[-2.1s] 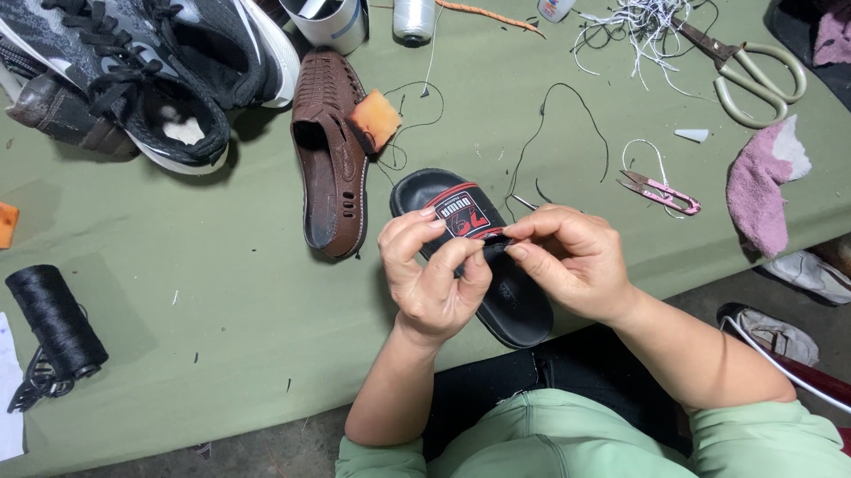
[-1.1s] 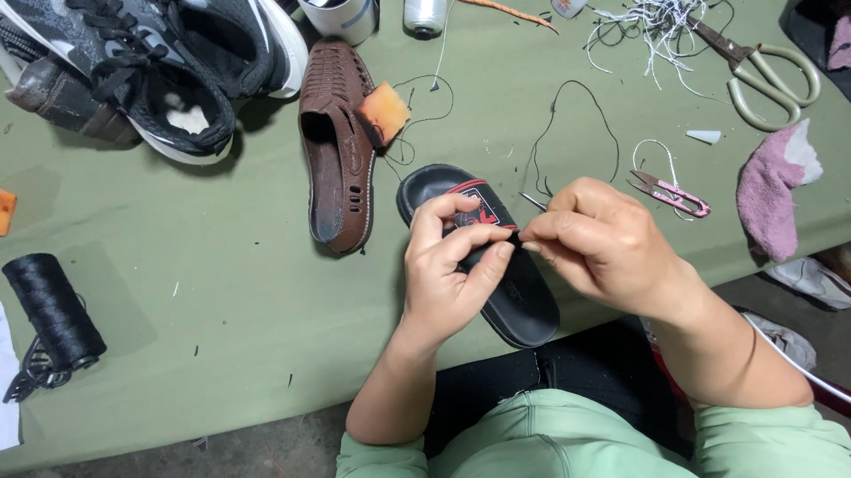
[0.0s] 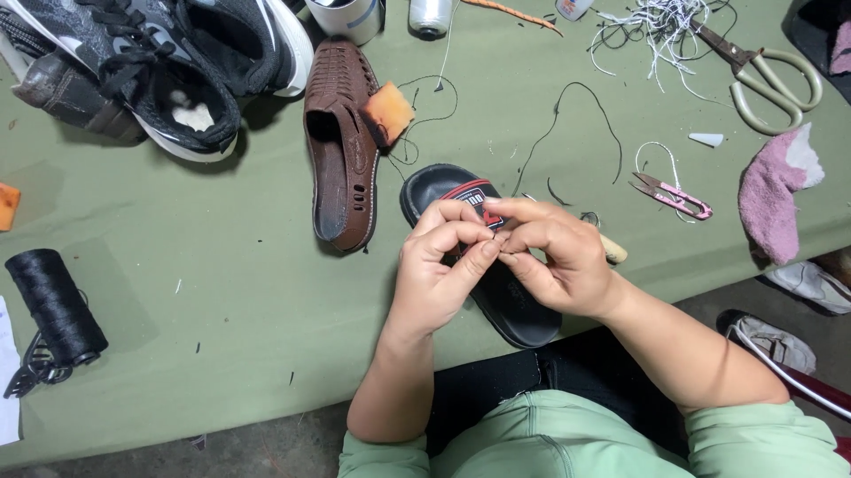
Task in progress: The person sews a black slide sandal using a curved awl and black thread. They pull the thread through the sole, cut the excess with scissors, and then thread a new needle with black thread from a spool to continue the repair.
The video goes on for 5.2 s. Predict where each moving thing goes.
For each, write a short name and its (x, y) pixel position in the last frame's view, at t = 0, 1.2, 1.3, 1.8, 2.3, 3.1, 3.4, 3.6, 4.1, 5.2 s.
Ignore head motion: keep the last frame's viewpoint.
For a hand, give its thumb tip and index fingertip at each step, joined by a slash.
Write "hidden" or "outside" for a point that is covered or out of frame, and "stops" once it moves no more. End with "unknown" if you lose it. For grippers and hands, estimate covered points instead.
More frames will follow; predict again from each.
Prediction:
left hand: (497, 245)/(497, 239) (509, 252)/(508, 245) (510, 258)/(501, 233) (508, 252)/(511, 244) (482, 250)/(485, 247) (529, 272)/(519, 234) (506, 259)/(515, 261) (491, 245)/(500, 251) (486, 233)/(496, 238) (514, 242)/(511, 243)
right hand: (506, 248)/(507, 252) (519, 246)/(521, 244) (525, 244)/(526, 241) (526, 245)/(528, 251) (525, 251)/(524, 251) (539, 253)/(538, 255) (529, 258)/(526, 260) (529, 255)/(516, 256) (522, 255)/(509, 262) (537, 228)/(522, 232)

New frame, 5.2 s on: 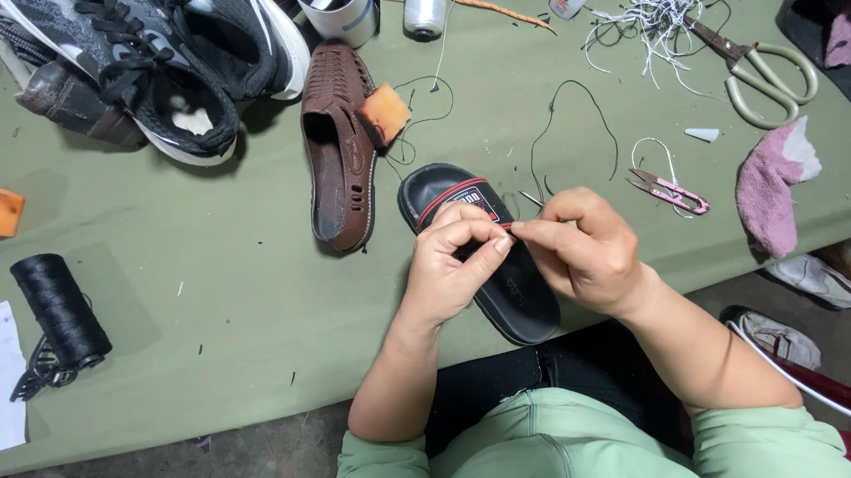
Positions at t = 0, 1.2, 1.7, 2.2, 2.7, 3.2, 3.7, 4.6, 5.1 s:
left hand: (508, 240)/(506, 241) (487, 217)/(487, 218) (503, 227)/(503, 218) (466, 202)/(457, 193) (509, 226)/(514, 216) (502, 228)/(503, 211) (492, 225)/(492, 221) (491, 224)/(490, 227) (500, 229)/(497, 228)
right hand: (531, 226)/(516, 230) (543, 164)/(545, 169) (508, 236)/(509, 238) (527, 224)/(520, 220) (526, 222)/(532, 215) (513, 233)/(508, 225) (508, 240)/(515, 218) (525, 244)/(530, 240) (520, 240)/(522, 234)

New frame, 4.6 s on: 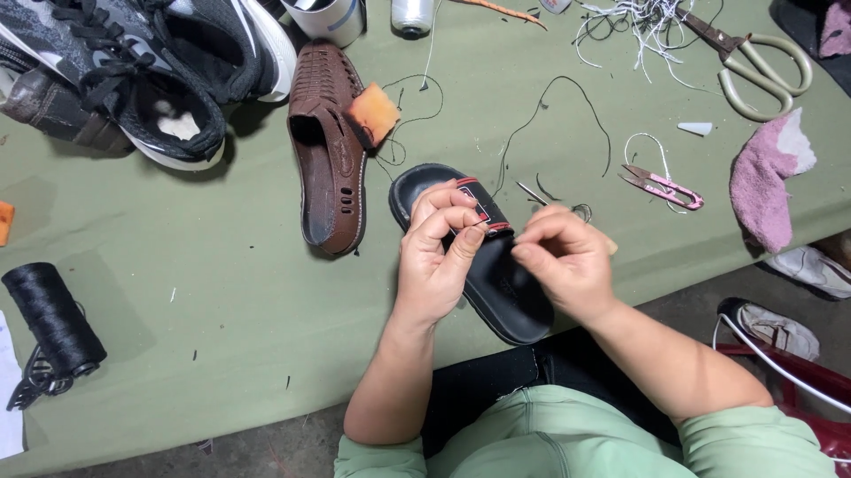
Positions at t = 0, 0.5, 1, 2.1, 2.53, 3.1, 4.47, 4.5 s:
left hand: (482, 226)/(481, 229) (491, 232)/(489, 230) (499, 236)/(500, 234) (511, 253)/(505, 247) (505, 234)/(508, 227) (498, 235)/(500, 237) (513, 245)/(515, 234) (513, 245)/(515, 235)
right hand: (518, 245)/(524, 241) (513, 241)/(515, 235) (513, 234)/(523, 220) (530, 217)/(526, 229) (522, 226)/(519, 242) (512, 239)/(512, 245) (537, 244)/(531, 247) (538, 243)/(532, 247)

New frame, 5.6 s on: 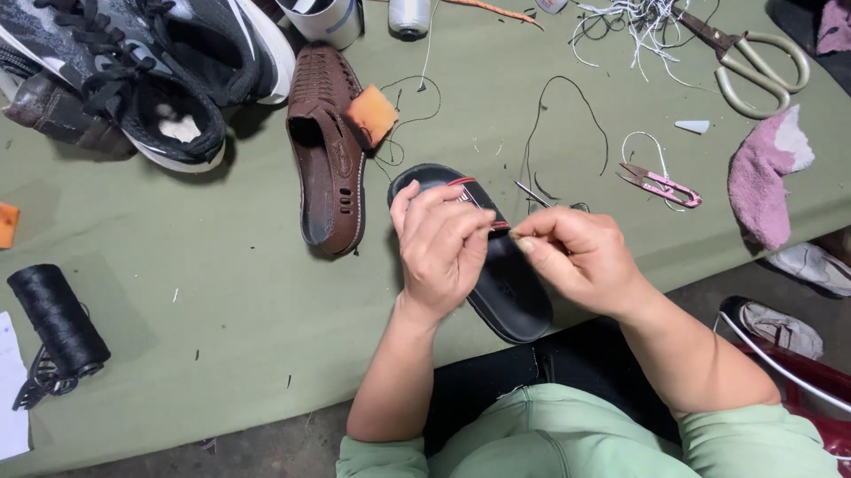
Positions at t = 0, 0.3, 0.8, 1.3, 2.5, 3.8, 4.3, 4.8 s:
pink thread snips: (661, 186) (661, 186) (661, 186) (661, 186) (661, 186) (557, 254) stops
long black thread: (540, 106) (540, 105) (544, 105) (542, 105) (540, 132) (548, 125) stops
left hand: (484, 225)/(492, 219) (508, 235)/(503, 237) (493, 226)/(499, 220) (503, 230)/(506, 232) (504, 235)/(510, 233) (513, 251)/(520, 244) (520, 257)/(525, 250) (520, 253)/(525, 251)
right hand: (530, 242)/(520, 237) (540, 218)/(535, 210) (502, 239)/(496, 243) (527, 249)/(528, 225) (558, 217)/(546, 215) (546, 271)/(539, 251) (532, 268)/(526, 252) (531, 267)/(528, 258)

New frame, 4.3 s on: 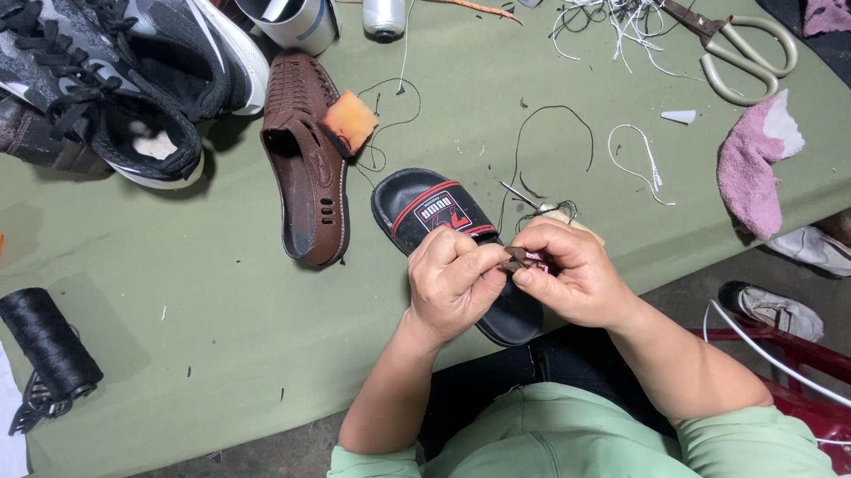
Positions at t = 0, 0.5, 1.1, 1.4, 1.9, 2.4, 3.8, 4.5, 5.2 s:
pink thread snips: (535, 260) (535, 261) (600, 188) (624, 168) (633, 167) stops
long black thread: (521, 127) (521, 127) (517, 128) (522, 128) (522, 127) (521, 128) (612, 193) (490, 209) (473, 263)
left hand: (501, 263)/(507, 255) (502, 259)/(507, 256) (500, 256)/(506, 252) (500, 256)/(508, 251) (504, 259)/(511, 252) (509, 260)/(516, 250) (354, 291)/(352, 293) (302, 381)/(303, 380) outside
right hand: (516, 272)/(509, 255) (515, 271)/(513, 262) (584, 191)/(593, 176) (620, 177)/(631, 152) (540, 266)/(538, 258) (525, 262)/(526, 259) outside (684, 8)/(696, 11) (583, 43)/(570, 52)

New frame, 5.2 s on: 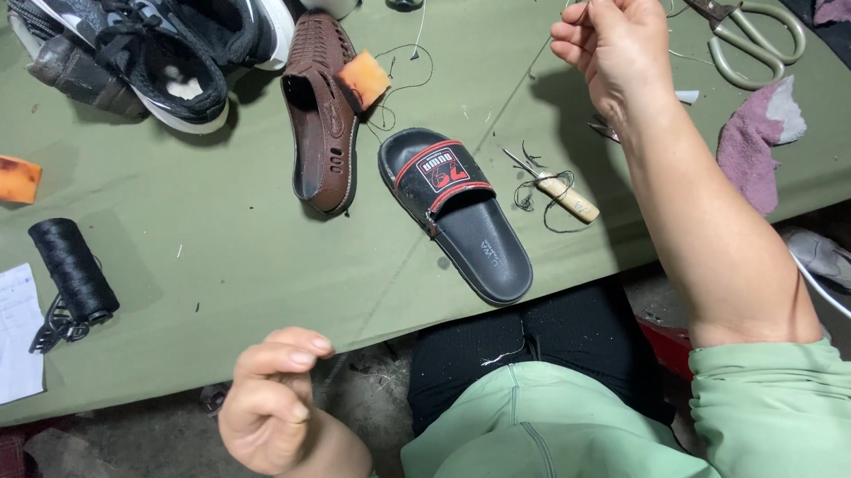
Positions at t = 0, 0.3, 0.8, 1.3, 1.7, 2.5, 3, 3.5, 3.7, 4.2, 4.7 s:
black slide sandal with red-trimmed strap: (456, 214) (456, 214) (456, 214) (456, 214) (456, 214) (456, 214) (458, 213) (480, 218) (486, 216) (541, 229) (540, 244)
wooden-handled awl: (557, 190) (557, 190) (557, 190) (557, 190) (557, 190) (557, 190) (548, 183) (570, 256) (588, 239) (714, 173) (717, 175)
long black thread: (459, 186) (473, 186) (426, 91) (448, 92) stops
tangled black thread scrap: (548, 198) (548, 198) (548, 198) (548, 198) (540, 197) (611, 145) (672, 100) stops
left hand: (296, 413)/(303, 418) (337, 367)/(336, 373) (295, 156)/(292, 159) (311, 205)/(273, 167) (395, 221)/(390, 189) (401, 209)/(388, 167) (412, 199)/(389, 131) (433, 227)/(414, 200) (444, 233)/(417, 209) (424, 257)/(423, 232) (400, 297)/(408, 269)
right hand: (586, 9)/(574, 16) outside (550, 69)/(552, 34) (565, 177)/(575, 159) (554, 187)/(556, 172) (737, 35)/(730, 48) (550, 205)/(554, 173) (540, 285)/(562, 208) (558, 277)/(569, 198) (660, 211)/(659, 156) (666, 212)/(657, 160)

